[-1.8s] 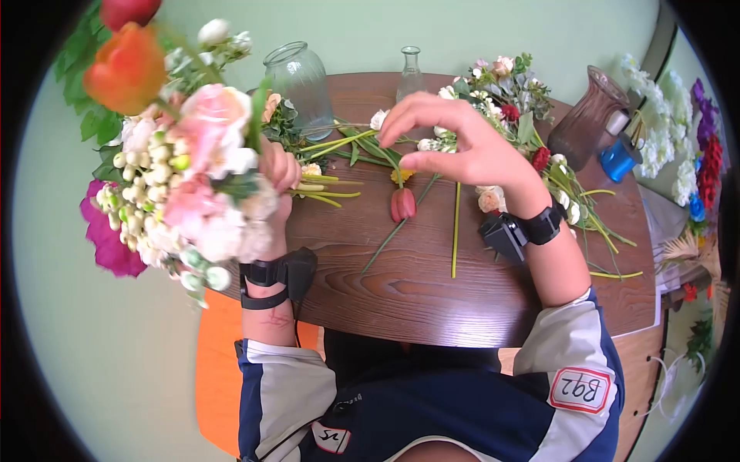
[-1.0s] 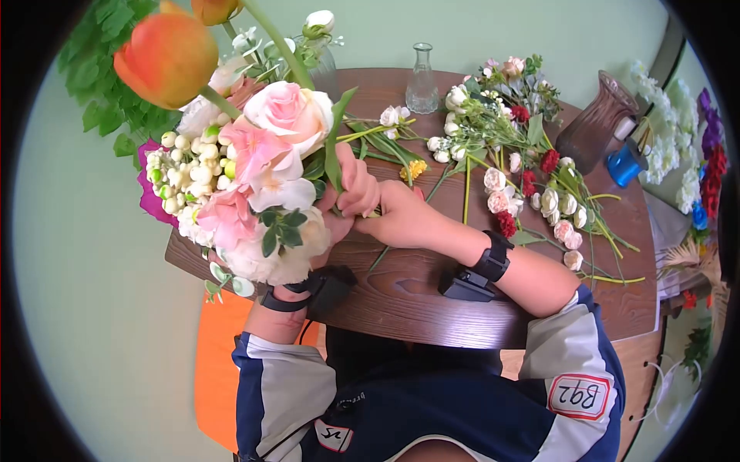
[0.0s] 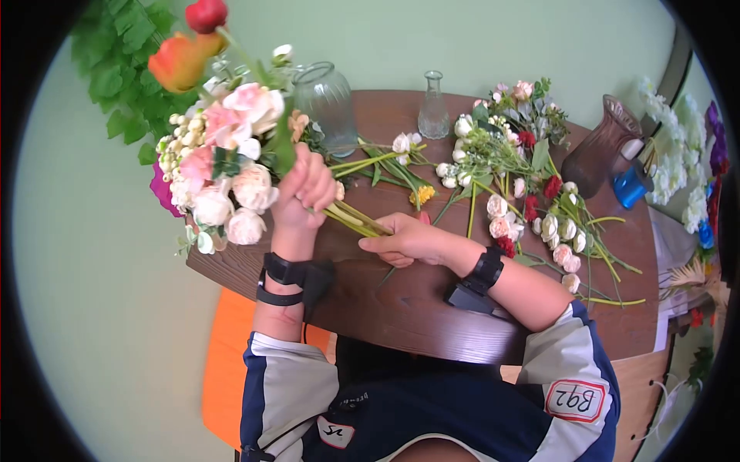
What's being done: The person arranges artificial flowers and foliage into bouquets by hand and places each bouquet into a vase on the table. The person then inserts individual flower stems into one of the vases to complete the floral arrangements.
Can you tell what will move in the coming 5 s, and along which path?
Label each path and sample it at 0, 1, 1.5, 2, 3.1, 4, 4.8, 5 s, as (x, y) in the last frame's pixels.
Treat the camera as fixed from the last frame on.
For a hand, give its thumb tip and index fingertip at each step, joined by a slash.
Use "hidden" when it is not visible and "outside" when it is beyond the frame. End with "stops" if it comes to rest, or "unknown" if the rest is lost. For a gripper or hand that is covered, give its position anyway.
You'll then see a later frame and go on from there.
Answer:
mixed bouquet with tulips and magenta bloom: (231, 156) outside (252, 35) (269, 56) (277, 62) (298, 53) stops
left hand: (296, 159)/(297, 175) outside/(276, 1) (289, 65)/(291, 58) (305, 82)/(303, 68) (296, 107)/(290, 97) (336, 20)/(335, 18) (313, 23)/(304, 23) (324, 16)/(308, 18)
right hand: (361, 247)/(380, 250) (366, 259)/(381, 261) stops

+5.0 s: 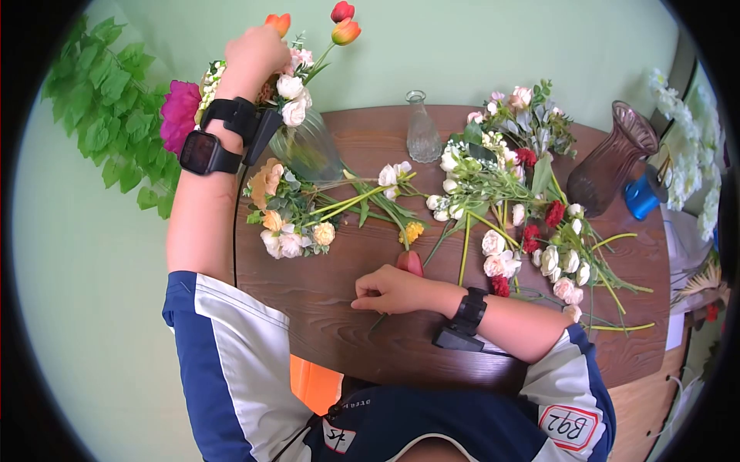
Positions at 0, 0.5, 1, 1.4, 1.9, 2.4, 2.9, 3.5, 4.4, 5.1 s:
mixed bouquet with tulips and magenta bloom: (259, 90) (241, 91) (237, 95) (239, 96) (236, 100) (225, 104) (241, 99) stops
left hand: (285, 44)/(270, 49) (339, 46)/(328, 39) (312, 26)/(313, 30) (318, 43)/(316, 41) (309, 49)/(304, 42) (290, 66)/(276, 45) (353, 55)/(350, 44) (322, 48)/(319, 48) (314, 67)/(314, 64) (275, 156)/(245, 162)

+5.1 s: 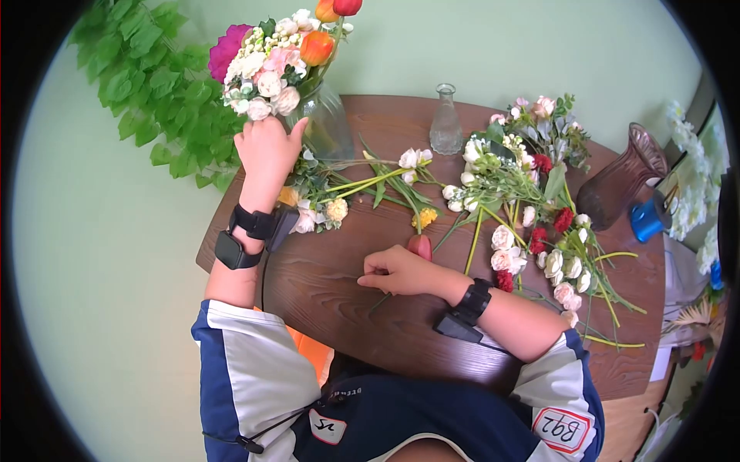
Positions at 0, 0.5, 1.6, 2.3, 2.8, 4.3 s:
white and peach flower bunch with bright green stems: (319, 203) (319, 203) (319, 203) (277, 199) (352, 159) (260, 234)
peach rose bunch with gray-green foliage: (308, 176) (308, 176) (308, 176) (308, 176) (308, 176) (290, 174)
left hand: (303, 124)/(273, 126) (338, 123)/(295, 109) (400, 200)/(399, 200) (307, 193)/(328, 207) (372, 203)/(375, 229) (356, 223)/(361, 234)
right hand: (360, 282)/(377, 283) (360, 283)/(377, 284) (360, 280)/(376, 285) (392, 227)/(400, 225) (408, 194)/(407, 173) (366, 262)/(372, 254)

